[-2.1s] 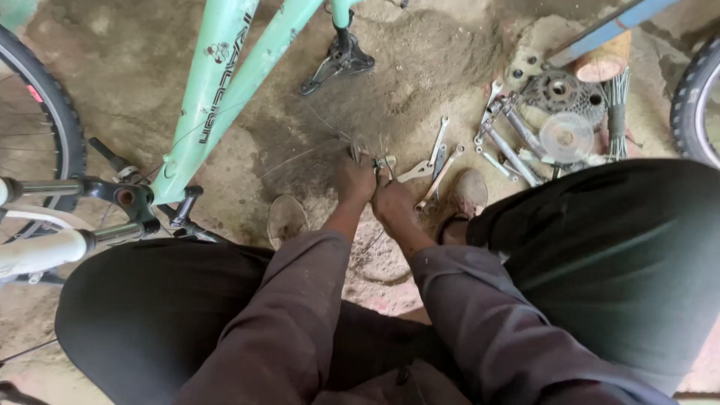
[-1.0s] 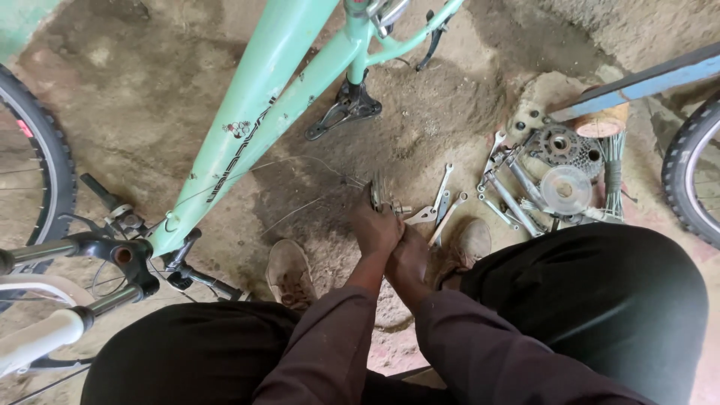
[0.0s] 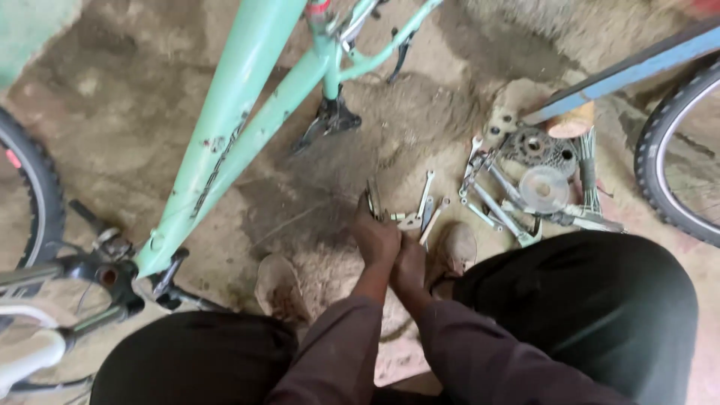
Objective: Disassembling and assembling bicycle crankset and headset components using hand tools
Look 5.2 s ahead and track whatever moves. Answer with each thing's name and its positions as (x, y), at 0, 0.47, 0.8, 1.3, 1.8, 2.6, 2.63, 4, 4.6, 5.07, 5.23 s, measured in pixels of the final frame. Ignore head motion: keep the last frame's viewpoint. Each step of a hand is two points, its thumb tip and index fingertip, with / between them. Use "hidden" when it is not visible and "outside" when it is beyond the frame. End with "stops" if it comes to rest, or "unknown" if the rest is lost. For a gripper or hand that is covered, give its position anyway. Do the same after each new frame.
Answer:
crankset with chainrings and crank arm: (375, 206) (375, 209) (375, 200) (377, 205) (380, 203) (373, 198) (372, 199) (373, 202) (319, 124) (273, 112) (306, 112)
silver crank puller tool: (397, 217) (397, 217) (398, 211) (401, 217) (401, 218) (396, 208) (396, 208) (393, 199) (407, 98) (349, 79) (384, 94)
left hand: (385, 212)/(367, 190) (389, 211)/(370, 190) (384, 208)/(368, 191) (390, 211)/(371, 189) (392, 207)/(372, 189) (379, 200)/(361, 184) (381, 201)/(363, 184) (366, 187)/(367, 169) (241, 90)/(351, 87) (253, 53)/(318, 69) (251, 63)/(304, 83)
right hand: (389, 244)/(390, 241) (382, 235)/(389, 234) (384, 233)/(400, 230) (383, 252)/(400, 239) (382, 266)/(394, 246) (390, 240)/(401, 238) (389, 241)/(400, 239) (386, 218)/(394, 205) (373, 189)/(385, 142) (400, 163)/(373, 184) (426, 79)/(407, 157)

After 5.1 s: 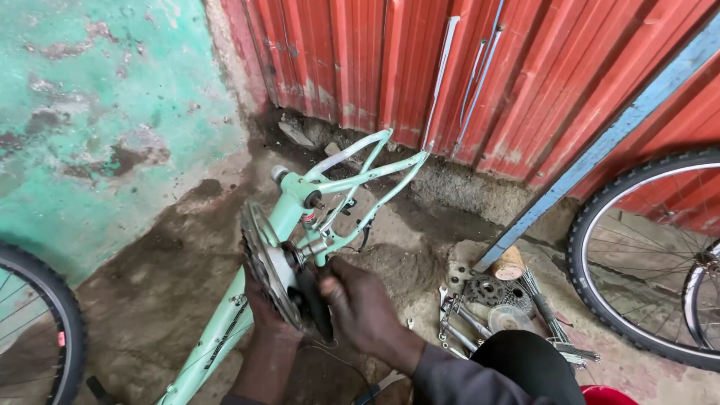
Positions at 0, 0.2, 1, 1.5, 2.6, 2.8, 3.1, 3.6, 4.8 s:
crankset with chainrings and crank arm: (276, 268) (293, 267) (297, 262) (298, 266) (289, 265) (287, 263) (294, 265) (287, 268) (271, 256)
silver crank puller tool: (312, 250) (328, 254) (320, 251) (322, 257) (315, 255) (318, 252) (322, 257) (315, 254) (304, 244)
left hand: (267, 242)/(299, 246) (265, 246)/(292, 253) (259, 236)/(294, 236) (256, 237)/(291, 247) (255, 221)/(299, 242) (255, 242)/(288, 259) (254, 234)/(294, 244) (248, 228)/(292, 243) (232, 228)/(267, 237)
right hand: (326, 281)/(326, 299) (343, 247)/(345, 284) (323, 234)/(323, 268) (324, 247)/(325, 261) (326, 241)/(322, 258) (323, 265)/(321, 252) (332, 238)/(324, 262) (321, 253)/(316, 256) (311, 227)/(309, 256)

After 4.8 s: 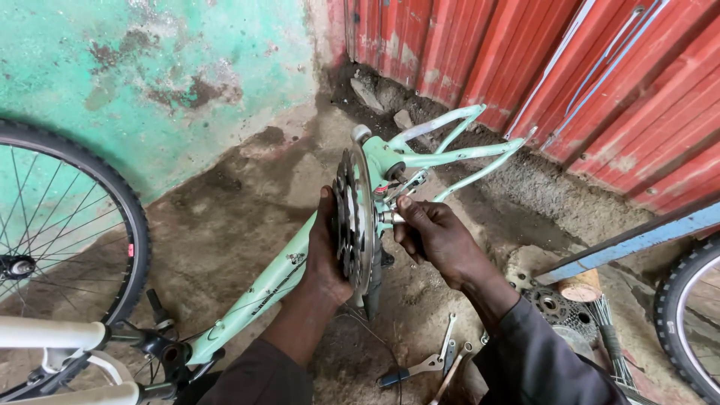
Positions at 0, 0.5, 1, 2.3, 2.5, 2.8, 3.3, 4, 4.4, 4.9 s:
crankset with chainrings and crank arm: (358, 223) (362, 231) (370, 231) (369, 231) (364, 229) (366, 225) (376, 217) (376, 225) stops
silver crank puller tool: (393, 217) (393, 226) (396, 225) (401, 227) (407, 220) (407, 219) (419, 211) (418, 220) (414, 219) (413, 222)
left hand: (323, 184)/(356, 202) (325, 196)/(356, 219) (331, 184)/(367, 203) (332, 195)/(363, 221) (336, 193)/(364, 217) (338, 196)/(366, 217) (345, 188)/(375, 203) (341, 191)/(377, 215) (341, 196)/(366, 205) (339, 198)/(366, 212)
right hand: (406, 201)/(394, 231) (404, 210)/(398, 237) (407, 215)/(396, 239) (416, 212)/(412, 254) (402, 233)/(400, 233) (403, 234)/(407, 224) (425, 227)/(418, 209) (422, 227)/(421, 219) (424, 242)/(419, 218) (436, 204)/(415, 249)

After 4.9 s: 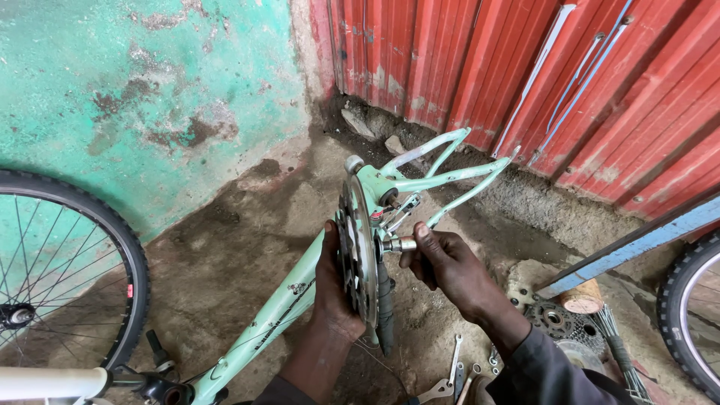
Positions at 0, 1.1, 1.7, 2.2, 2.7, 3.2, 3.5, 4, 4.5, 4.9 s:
right hand: (422, 225)/(406, 270) (409, 243)/(410, 263) (400, 268)/(396, 242) (395, 267)/(396, 242) (405, 250)/(396, 248) (408, 248)/(401, 256) (421, 234)/(405, 267) (403, 259)/(402, 255) (399, 263)/(397, 252) (397, 262)/(396, 251)

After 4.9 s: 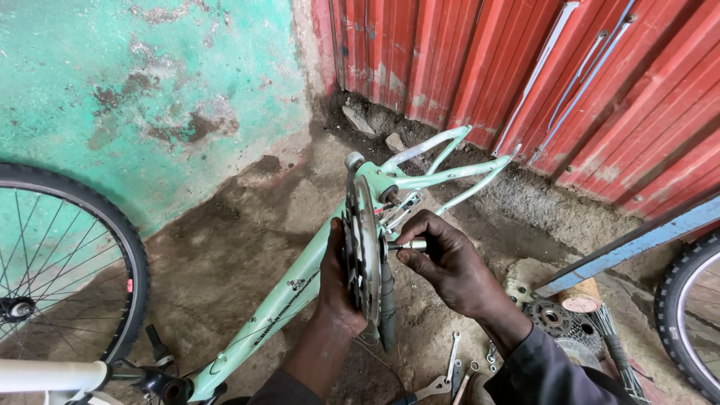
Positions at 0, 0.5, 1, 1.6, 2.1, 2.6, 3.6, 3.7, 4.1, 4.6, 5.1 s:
crankset with chainrings and crank arm: (364, 251) (359, 247) (328, 265) (354, 266) (361, 268) (361, 262) (388, 236) (374, 245) (378, 264) (373, 254) (376, 251)
silver crank puller tool: (409, 245) (406, 239) (386, 267) (410, 265) (413, 268) (410, 249) (432, 213) (418, 216) (431, 252) (420, 248) (423, 247)
left hand: (331, 219)/(368, 234) (331, 221)/(364, 230) (331, 220)/(367, 230) (328, 222)/(376, 234) (327, 226)/(376, 238) (325, 228)/(366, 236) (353, 233)/(397, 222) (356, 242)/(388, 231) (364, 248)/(401, 248) (353, 245)/(392, 249) (349, 240)/(391, 242)
right hand: (399, 258)/(398, 247) (408, 257)/(407, 224) (422, 290)/(418, 301) (407, 294)/(412, 254) (404, 294)/(411, 260) (396, 306)/(405, 296) (405, 268)/(420, 263) (410, 270)/(421, 261) (419, 256)/(424, 245) (443, 246)/(428, 268) (424, 267)/(421, 247)

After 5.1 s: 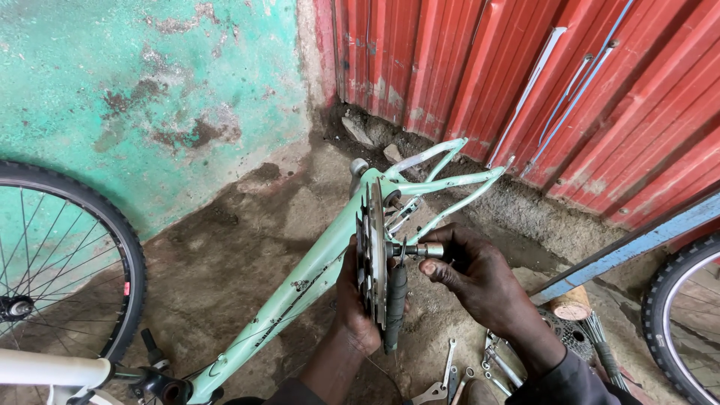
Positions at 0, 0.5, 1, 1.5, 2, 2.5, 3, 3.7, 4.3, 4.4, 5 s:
crankset with chainrings and crank arm: (375, 254) (381, 258) (404, 273) (400, 280) (400, 285) (403, 287) (380, 290) (397, 290) (405, 291) (402, 290) (397, 291)
silver crank puller tool: (421, 250) (426, 260) (444, 272) hidden hidden hidden (434, 288) (424, 289) (431, 289) (432, 289) hidden
left hand: (349, 244)/(390, 246) (359, 239)/(390, 246) (376, 245)/(399, 250) (362, 239)/(399, 244) (363, 241)/(396, 236) (365, 240)/(396, 239) (378, 248)/(408, 246) (372, 253)/(394, 260) (378, 253)/(406, 250) (375, 246)/(404, 251) (372, 243)/(408, 252)
right hand: (422, 269)/(418, 250) (420, 280)/(417, 255) (417, 288)/(407, 262) (424, 302)/(407, 262) (425, 300)/(409, 263) (432, 306)/(406, 281) (407, 311)/(402, 281) (420, 304)/(414, 293) (432, 304)/(417, 293) (420, 304)/(426, 303) (416, 303)/(420, 291)

